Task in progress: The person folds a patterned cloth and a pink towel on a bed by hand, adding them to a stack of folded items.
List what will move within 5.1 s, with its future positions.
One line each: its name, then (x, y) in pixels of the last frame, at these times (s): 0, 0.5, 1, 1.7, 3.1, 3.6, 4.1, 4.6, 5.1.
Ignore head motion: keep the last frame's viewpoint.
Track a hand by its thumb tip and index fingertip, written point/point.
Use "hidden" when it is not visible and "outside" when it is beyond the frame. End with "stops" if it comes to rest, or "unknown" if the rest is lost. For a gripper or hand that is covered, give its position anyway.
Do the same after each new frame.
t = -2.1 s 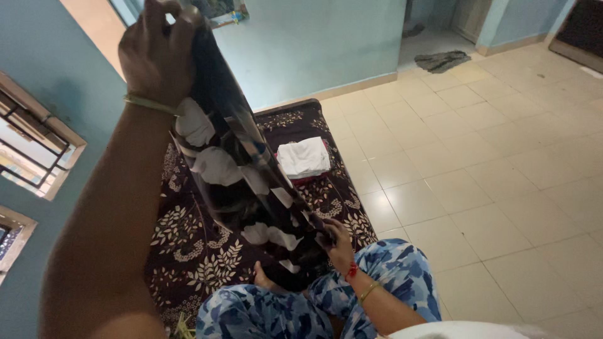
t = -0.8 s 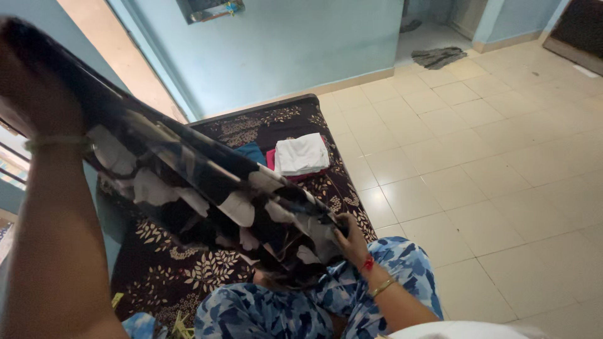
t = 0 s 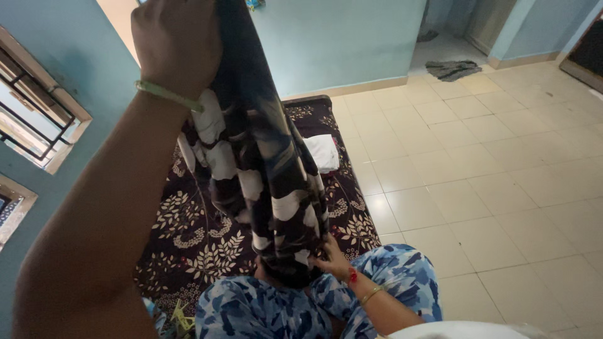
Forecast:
black cloth with white flowers: (259, 165) (204, 183) (223, 211) (254, 213) (267, 224) (269, 224) (270, 221) (264, 221) (263, 224)
left hand: (195, 13)/outside (69, 64)/(71, 41) (76, 147)/(75, 143) (145, 245)/(153, 244) (322, 262)/(325, 252) (334, 255)/(330, 242) (194, 281)/(188, 276) (178, 251)/(180, 260) (211, 250)/(212, 269)
right hand: (311, 261)/(310, 240) (325, 244)/(318, 241) (346, 191)/(345, 190) (347, 219)/(342, 218) (350, 237)/(343, 235) (352, 237)/(348, 232) (349, 237)/(350, 234) (347, 237)/(351, 224) (339, 238)/(349, 238)

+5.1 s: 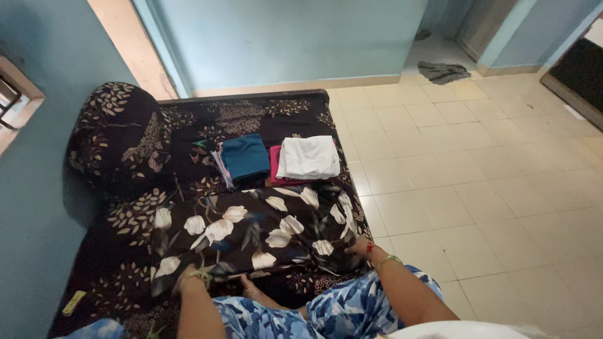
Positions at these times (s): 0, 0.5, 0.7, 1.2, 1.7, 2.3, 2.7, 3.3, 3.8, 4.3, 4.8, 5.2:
black cloth with white flowers: (256, 231) (253, 228) (253, 232) (260, 229) (250, 243) stops
left hand: (193, 257)/(192, 278) (175, 276)/(177, 280) (172, 273)/(170, 279) (180, 263)/(168, 283) (309, 240)/(287, 225) (313, 254)/(305, 231) (312, 254)/(305, 232) (317, 271)/(320, 252) (314, 267)/(316, 260) (318, 258)/(318, 255) (319, 264)/(321, 260) (324, 273)/(324, 268)
right hand: (341, 252)/(350, 252) (338, 248)/(350, 242) (339, 252)/(345, 248) (371, 237)/(374, 233) (342, 211)/(345, 202) (333, 195)/(338, 192) (349, 183)/(354, 179) (329, 194)/(338, 182) (353, 231)/(354, 226) (330, 249)/(328, 245) (365, 255)/(356, 251) (358, 263)/(359, 259)

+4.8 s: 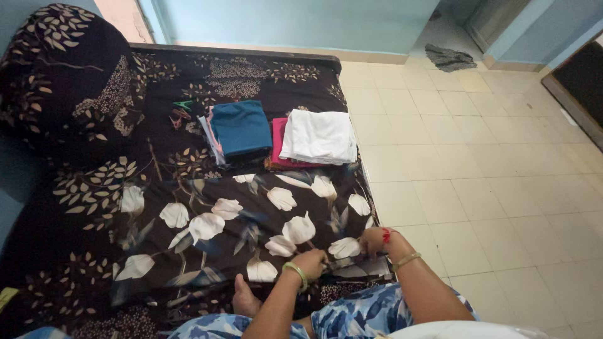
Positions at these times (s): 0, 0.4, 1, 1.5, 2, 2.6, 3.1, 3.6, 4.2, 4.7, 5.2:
black cloth with white flowers: (245, 233) (246, 233) (253, 233) (258, 235) (257, 232) (260, 223) (258, 216) (257, 216) (256, 214) (249, 226) (249, 226)
left hand: (323, 266)/(325, 261) (329, 277)/(329, 270) (318, 246)/(312, 241) (163, 232)/(166, 227) (150, 269)/(149, 272) (129, 257)/(110, 266) (128, 238)/(113, 244) (148, 248)/(139, 263) (137, 234)/(142, 244) (109, 250)/(105, 250) (129, 226)/(122, 226)
right hand: (373, 257)/(363, 252) (366, 266)/(365, 261) (345, 259)/(350, 256) (346, 289)/(340, 275) (344, 276)/(341, 267) (346, 263)/(338, 245) (358, 232)/(360, 222) (322, 250)/(308, 236) (340, 224)/(332, 212) (352, 241)/(346, 239) (349, 211)/(347, 206)

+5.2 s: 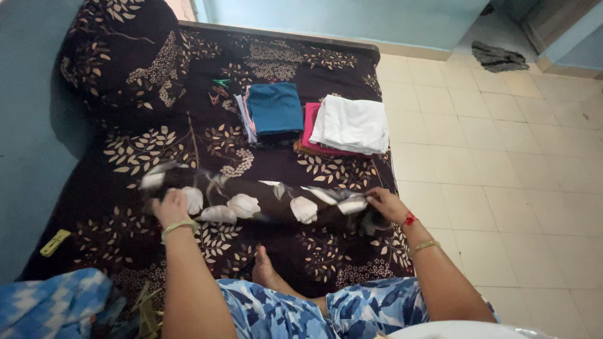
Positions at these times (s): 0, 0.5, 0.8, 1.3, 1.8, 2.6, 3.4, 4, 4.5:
black cloth with white flowers: (271, 202) (272, 201) (271, 200) (271, 204) (269, 202) (279, 202) (313, 206) (312, 206) (326, 203)
left hand: (166, 188)/(159, 188) (187, 189)/(186, 191) (180, 191)/(166, 195) (179, 181)/(154, 181) (158, 185)/(150, 187) (180, 175)/(173, 171) (278, 206)/(269, 195) (257, 201)/(253, 208) (280, 202)/(284, 193)
right hand: (369, 198)/(368, 194) (380, 192)/(377, 190) (367, 202)/(368, 187) (378, 203)/(377, 195) (382, 190)/(381, 190) (332, 236)/(322, 208) (333, 234)/(322, 208) (312, 231)/(316, 201) (298, 239)/(299, 209)

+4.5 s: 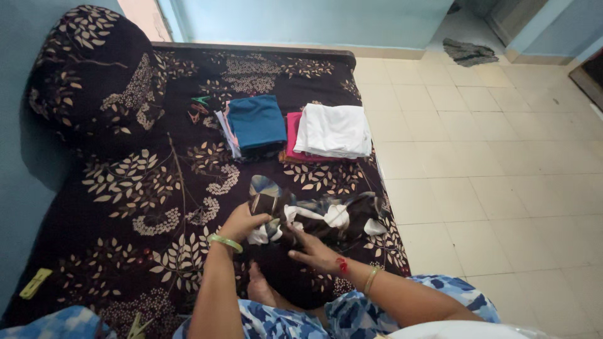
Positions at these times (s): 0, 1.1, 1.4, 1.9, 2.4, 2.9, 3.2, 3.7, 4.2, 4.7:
black cloth with white flowers: (316, 215) (324, 216) (326, 217) (329, 216) (319, 220) (317, 223) (313, 222) (312, 225) (329, 223) (327, 222)
left hand: (268, 219)/(272, 209) (300, 234)/(298, 205) (303, 233)/(295, 205) (298, 221)/(281, 216) (305, 217)/(281, 206) (298, 219)/(277, 210) (304, 213)/(278, 203) (309, 222)/(289, 202) (324, 243)/(319, 210) (323, 246)/(312, 209)
right hand: (290, 254)/(289, 223) (301, 234)/(306, 209) (308, 229)/(310, 206) (310, 226)/(312, 205) (313, 224)/(304, 210) (325, 206)/(316, 201) (311, 215)/(292, 223) (316, 212)/(300, 218) (339, 209)/(339, 207) (321, 212)/(323, 193)

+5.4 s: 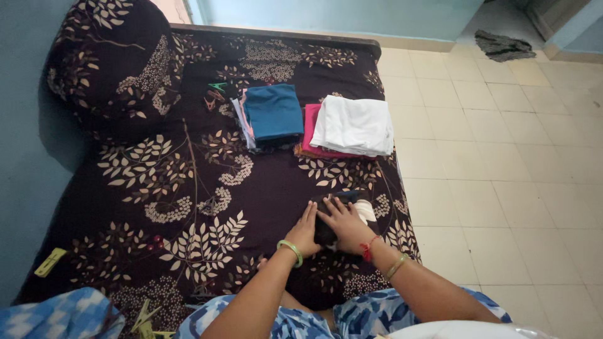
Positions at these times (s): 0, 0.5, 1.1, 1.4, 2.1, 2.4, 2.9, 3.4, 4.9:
black cloth with white flowers: (345, 219) (341, 219) (340, 217) (335, 219) (318, 211) (304, 200) (302, 168) (264, 112) (287, 143)
left hand: (320, 247)/(313, 201) (317, 229)/(306, 205) (319, 228)/(315, 217) (313, 212)/(313, 209) (313, 201)/(303, 190) (312, 202)/(290, 187) (288, 186)/(291, 183) (272, 180)/(278, 181) outside
right hand: (337, 247)/(320, 210) (326, 236)/(314, 210) (341, 239)/(326, 206) (340, 230)/(338, 197) (350, 197)/(335, 198) (336, 208)/(317, 209) (330, 164)/(321, 159) (271, 124)/(261, 103) (358, 320)/(352, 287)

